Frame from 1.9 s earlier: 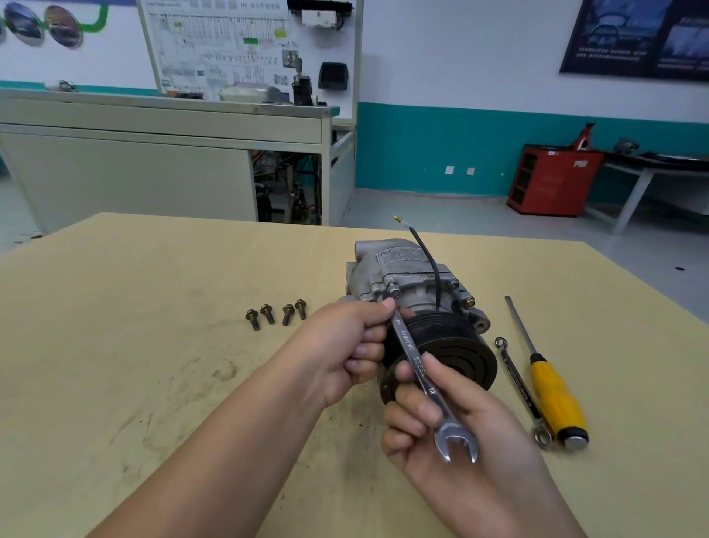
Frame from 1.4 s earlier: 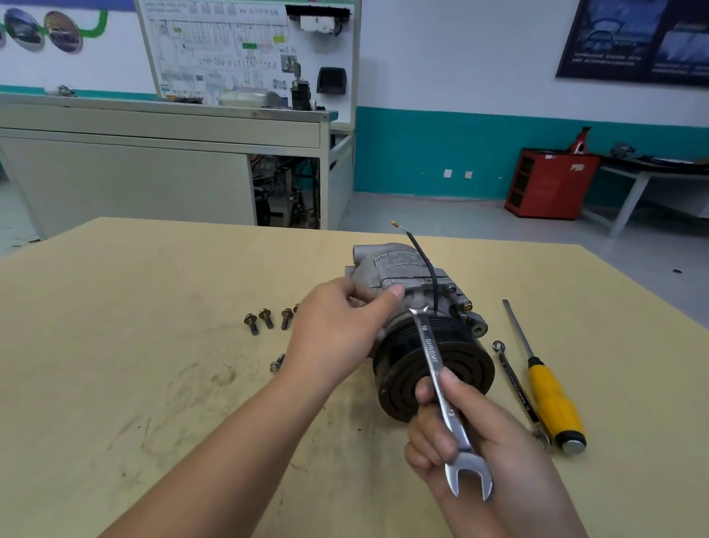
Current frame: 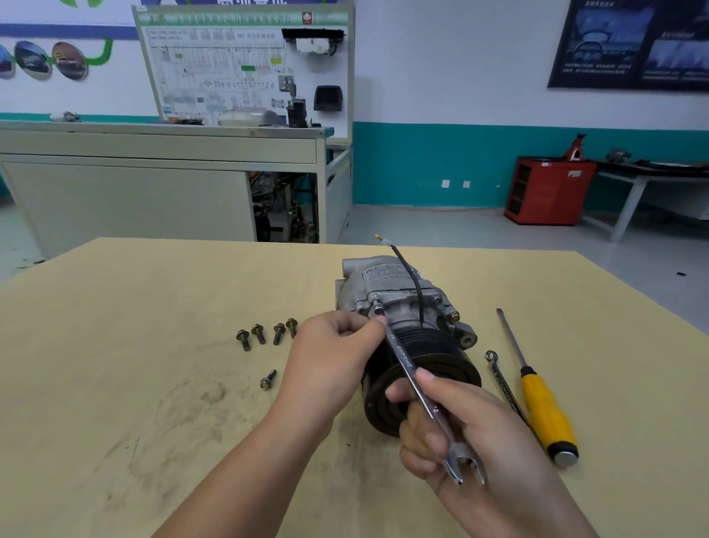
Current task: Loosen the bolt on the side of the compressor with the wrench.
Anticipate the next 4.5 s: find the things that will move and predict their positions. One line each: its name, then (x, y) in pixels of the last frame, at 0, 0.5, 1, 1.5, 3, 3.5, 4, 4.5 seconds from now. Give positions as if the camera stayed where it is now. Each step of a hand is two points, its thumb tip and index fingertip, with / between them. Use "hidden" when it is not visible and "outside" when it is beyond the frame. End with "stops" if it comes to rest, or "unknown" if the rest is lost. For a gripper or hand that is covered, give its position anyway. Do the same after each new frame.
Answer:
silver open-end wrench: (421, 390) (419, 393) (420, 386) (419, 382) (425, 380) (421, 380) (393, 396) (406, 403)
left hand: (382, 313)/(379, 341) (387, 310)/(381, 343) (384, 315)/(385, 354) (411, 313)/(382, 357) (408, 322)/(367, 348) (398, 315)/(371, 350) (402, 333)/(365, 369) (391, 327)/(376, 374)
right hand: (411, 377)/(378, 409) (409, 379)/(381, 412) (401, 365)/(396, 410) (402, 348)/(392, 398) (404, 348)/(400, 399) (409, 370)/(391, 391) (384, 383)/(412, 411) (389, 382)/(376, 411)

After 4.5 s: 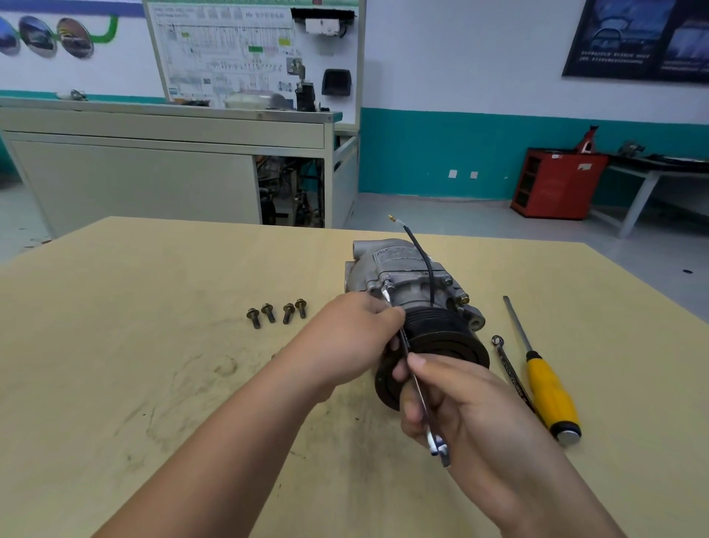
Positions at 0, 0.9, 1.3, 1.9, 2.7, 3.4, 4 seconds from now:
silver open-end wrench: (415, 377) (405, 360) (415, 372) (420, 370) (421, 360) (461, 372) (459, 375)
long silver bolt: (385, 289) (388, 290) (390, 291) (387, 292) (387, 287) (389, 290) (265, 347)
left hand: (401, 306)/(387, 349) (400, 297)/(384, 337) (423, 302)/(387, 343) (415, 304)/(380, 340) (369, 276)/(368, 312) (400, 286)/(394, 318) (266, 337)/(258, 345)
right hand: (400, 357)/(388, 383) (395, 362)/(380, 371) (395, 370)/(400, 402) (400, 365)/(406, 395) (406, 350)/(398, 365) (441, 363)/(430, 374) (446, 366)/(430, 375)

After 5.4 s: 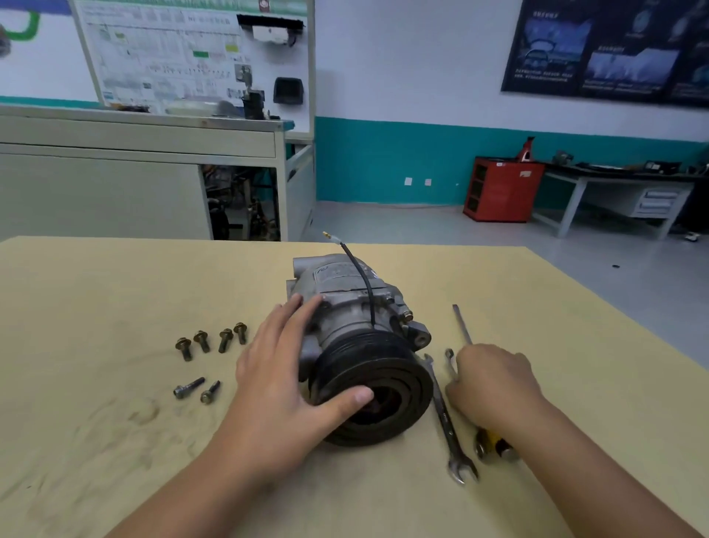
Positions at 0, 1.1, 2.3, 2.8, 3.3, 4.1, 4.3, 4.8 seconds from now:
offset ring wrench: (465, 399) (488, 251) (447, 247) (437, 241) (431, 237) (306, 274) (352, 242) (467, 214)
left hand: (371, 394)/(327, 290) (369, 399)/(333, 295) (374, 404)/(327, 290) (372, 405)/(332, 293) (372, 409)/(334, 294) (381, 404)/(343, 283) (381, 407)/(333, 277) (380, 407)/(331, 279)
right hand: (450, 367)/(463, 377) (538, 183)/(503, 242) (468, 169)/(459, 238) (432, 188)/(450, 224) (432, 181)/(449, 220) (253, 228)/(320, 293) (339, 178)/(360, 256) (496, 145)/(484, 202)

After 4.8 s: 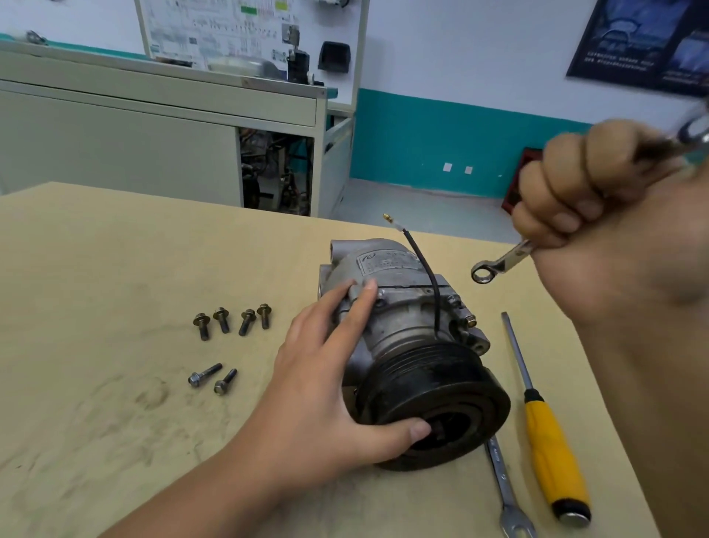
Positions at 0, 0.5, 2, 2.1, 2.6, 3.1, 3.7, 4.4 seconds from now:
offset ring wrench: (582, 211) (549, 262) (482, 255) (525, 264) (539, 377) (550, 350) (538, 340) (536, 310)
left hand: (431, 447)/(384, 274) (435, 443)/(388, 273) (426, 446)/(388, 275) (428, 447)/(389, 275) (426, 446)/(396, 279) (426, 449)/(394, 280) (450, 328)/(446, 260) (446, 295)/(440, 263)
right hand: (641, 118)/(622, 197) (620, 193)/(593, 251) (441, 214)/(432, 222) (536, 212)/(513, 224) (526, 385)/(535, 403) (540, 348)/(549, 375) (534, 343)/(537, 359) (527, 326)/(539, 321)

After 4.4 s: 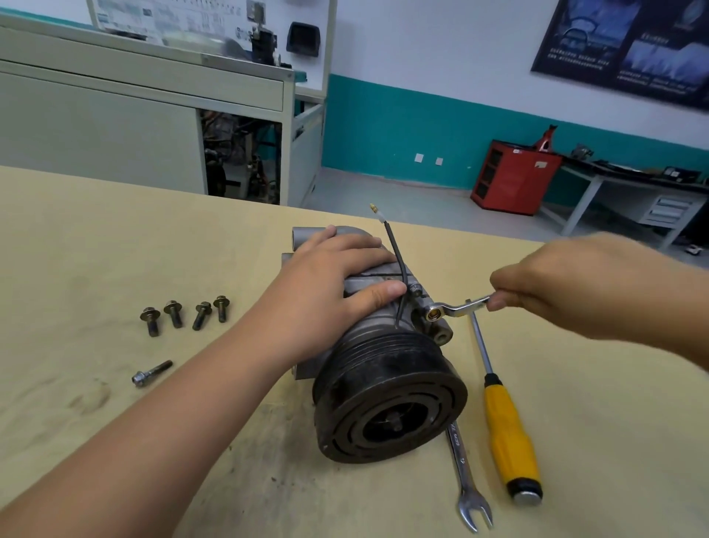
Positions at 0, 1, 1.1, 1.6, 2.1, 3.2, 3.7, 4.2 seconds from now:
offset ring wrench: (495, 297) (484, 285) (493, 287) (506, 315) (505, 310) (518, 283) (518, 307) (481, 273)
left hand: (406, 283)/(403, 251) (407, 283)/(400, 256) (403, 283)/(400, 254) (407, 284)/(401, 253) (376, 268)/(394, 252) (390, 262)/(403, 255) stops
right hand: (486, 313)/(499, 308) (442, 314)/(509, 267) (453, 322)/(532, 265) (481, 327)/(511, 332) (480, 317)/(498, 323) (498, 318)/(550, 293) (492, 325)/(511, 314) (456, 254)/(467, 270)

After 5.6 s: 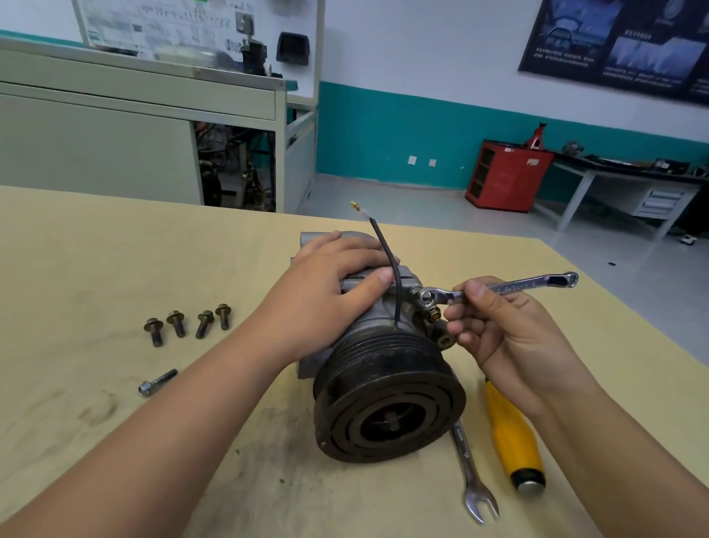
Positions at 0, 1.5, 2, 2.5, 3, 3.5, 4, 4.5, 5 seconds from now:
offset ring wrench: (498, 289) (515, 266) (486, 307) (475, 226) (351, 327) (517, 281) (475, 316) (466, 227) (424, 239)
right hand: (472, 290)/(454, 295) (475, 268)/(458, 281) (448, 291)/(443, 298) (429, 253)/(429, 268) (376, 320)/(359, 310) (473, 274)/(468, 292) (445, 300)/(442, 305) (416, 266)/(426, 277) (401, 264)/(396, 269)

